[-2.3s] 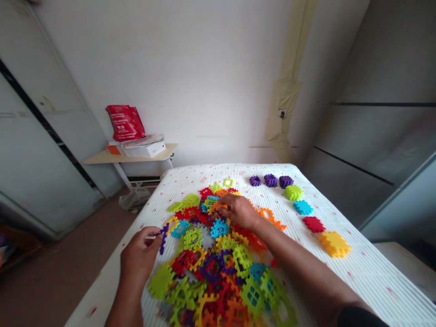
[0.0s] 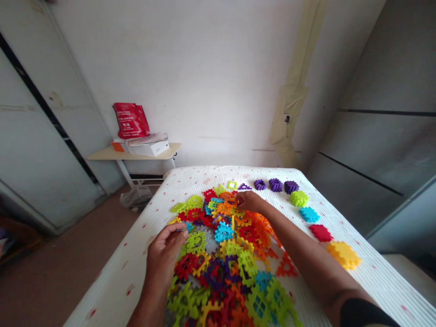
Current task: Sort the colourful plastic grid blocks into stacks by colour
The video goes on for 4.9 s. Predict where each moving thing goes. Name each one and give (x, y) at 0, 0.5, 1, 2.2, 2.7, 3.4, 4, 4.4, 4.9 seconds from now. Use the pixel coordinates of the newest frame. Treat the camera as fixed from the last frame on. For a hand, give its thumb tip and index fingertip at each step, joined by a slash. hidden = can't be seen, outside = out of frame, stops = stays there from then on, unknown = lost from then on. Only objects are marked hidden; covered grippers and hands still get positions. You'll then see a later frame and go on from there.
orange grid block: (230, 199) (230, 198) (213, 234) hidden (218, 246) stops
purple triangular block: hidden hidden hidden (207, 239) (243, 186) stops
lime green square frame block: (232, 185) (232, 185) (232, 185) (232, 185) (232, 185) (232, 185) (230, 185) (218, 191) (210, 197)
left hand: (187, 231)/(183, 227) (195, 234)/(193, 231) (206, 240)/(206, 234) (203, 236)/(200, 246) (196, 232)/(197, 239) (196, 233)/(197, 241) (188, 230)/(188, 235) (175, 227)/(176, 230) (175, 231)/(175, 226)
right hand: (241, 207)/(236, 202) (237, 204)/(233, 199) (225, 227)/(221, 227) (215, 237)/(211, 235) (249, 187)/(246, 184) (245, 188)/(244, 186) (234, 187)/(232, 182) (219, 196)/(222, 189) (213, 202)/(215, 196)

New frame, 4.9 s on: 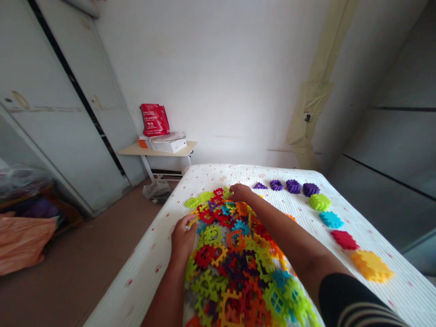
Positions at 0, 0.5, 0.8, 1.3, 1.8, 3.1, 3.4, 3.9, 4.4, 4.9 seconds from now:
purple triangular block: hidden hidden hidden (216, 199) (215, 199) (218, 217) (221, 216) (253, 181) (259, 185) (259, 185)
left hand: (196, 222)/(195, 217) (195, 222)/(195, 217) (195, 222)/(195, 217) (194, 222)/(195, 217) (195, 220)/(195, 217) (212, 223)/(212, 230) (216, 223)/(214, 230) (212, 222)/(212, 220) stops
right hand: (230, 198)/(231, 192) (205, 208)/(211, 201) (214, 199)/(215, 193) (222, 198)/(219, 194) (220, 199)/(219, 197) (228, 219)/(224, 218) (227, 220)/(223, 218) (261, 184)/(257, 183) (267, 185)/(263, 184) (264, 186)/(262, 183)

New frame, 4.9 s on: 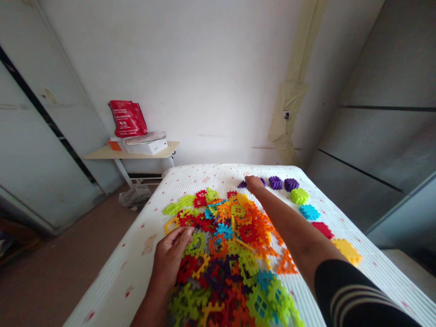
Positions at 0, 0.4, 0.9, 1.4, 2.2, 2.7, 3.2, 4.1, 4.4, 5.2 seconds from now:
purple square frame block: hidden hidden hidden hidden hidden hidden (215, 216) (206, 234) (197, 225) (194, 223)
left hand: (191, 230)/(191, 229) (190, 230)/(191, 229) (190, 230)/(191, 228) (196, 233)/(196, 231) (197, 234)/(198, 232) (198, 234)/(198, 233) (198, 234)/(199, 234) (202, 238)/(201, 234) (191, 232)/(185, 232) (193, 232)/(189, 235)
right hand: (247, 184)/(246, 182) (246, 185)/(245, 182) (235, 191)/(230, 188) (217, 220)/(212, 219) (217, 220)/(215, 219) (222, 215)/(219, 217) (222, 213)/(222, 211) (208, 236)/(205, 233) (208, 226)/(208, 217) (209, 228)/(201, 220)

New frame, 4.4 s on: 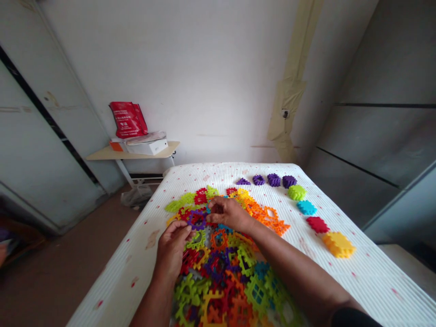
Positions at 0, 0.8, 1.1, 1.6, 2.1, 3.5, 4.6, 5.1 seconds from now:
purple square frame block: (198, 219) (194, 217) (195, 217) (203, 223) (194, 219) (257, 179) stops
left hand: (192, 226)/(186, 226) (194, 226)/(190, 230) (195, 226)/(194, 232) (196, 228)/(194, 225) (192, 225)/(186, 222) (183, 223)/(180, 220) (199, 223)/(201, 222) (198, 227)/(201, 227)
right hand: (208, 220)/(208, 212) (208, 222)/(201, 215) (207, 223)/(199, 213) (211, 221)/(203, 218) (201, 228)/(206, 217) (258, 181)/(261, 181) (246, 199)/(248, 203) (246, 199)/(248, 203)

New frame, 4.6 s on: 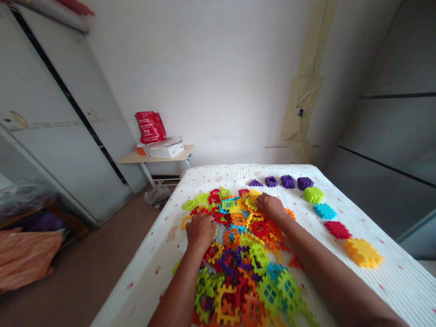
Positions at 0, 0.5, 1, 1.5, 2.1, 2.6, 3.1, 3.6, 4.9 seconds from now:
purple square lattice block: hidden hidden hidden (212, 220) (215, 216) (220, 215) (224, 216) stops
left hand: (213, 221)/(215, 221) (212, 225)/(215, 225) (213, 228)/(214, 225) (212, 223)/(212, 225) (211, 216)/(208, 209) (214, 216)/(209, 217) (217, 217)/(213, 214) (218, 218)/(217, 214) (217, 216)/(211, 218)
right hand: (259, 200)/(261, 204) (258, 200)/(260, 204) (259, 201)/(260, 204) (260, 201)/(261, 205) (260, 201)/(261, 205) (228, 225)/(230, 207) (230, 227)/(225, 208) (233, 221)/(222, 208) (223, 232)/(226, 218)

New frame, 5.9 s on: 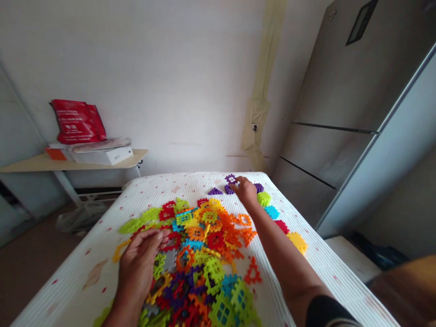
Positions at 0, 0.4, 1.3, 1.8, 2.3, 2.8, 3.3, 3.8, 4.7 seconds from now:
purple square lattice block: (232, 180) (244, 185) (241, 187) stops
purple grid block: hidden hidden hidden (184, 278) (180, 267) (177, 233) (182, 235) (181, 236) (178, 234)
left hand: (162, 234)/(157, 233) (163, 235)/(158, 234) (167, 239)/(164, 243) (177, 283)/(177, 279) (177, 265)/(175, 268) (169, 243)/(168, 246) (169, 246)/(175, 248) (165, 242)/(167, 234) (169, 242)/(168, 224)
right hand: (232, 186)/(235, 183) (245, 186)/(249, 185) (243, 188)/(245, 187) (237, 190)/(239, 187) (239, 192)/(240, 192) (220, 202)/(220, 204) (191, 241)/(184, 226) (195, 241)/(181, 220) (190, 230)/(190, 226)

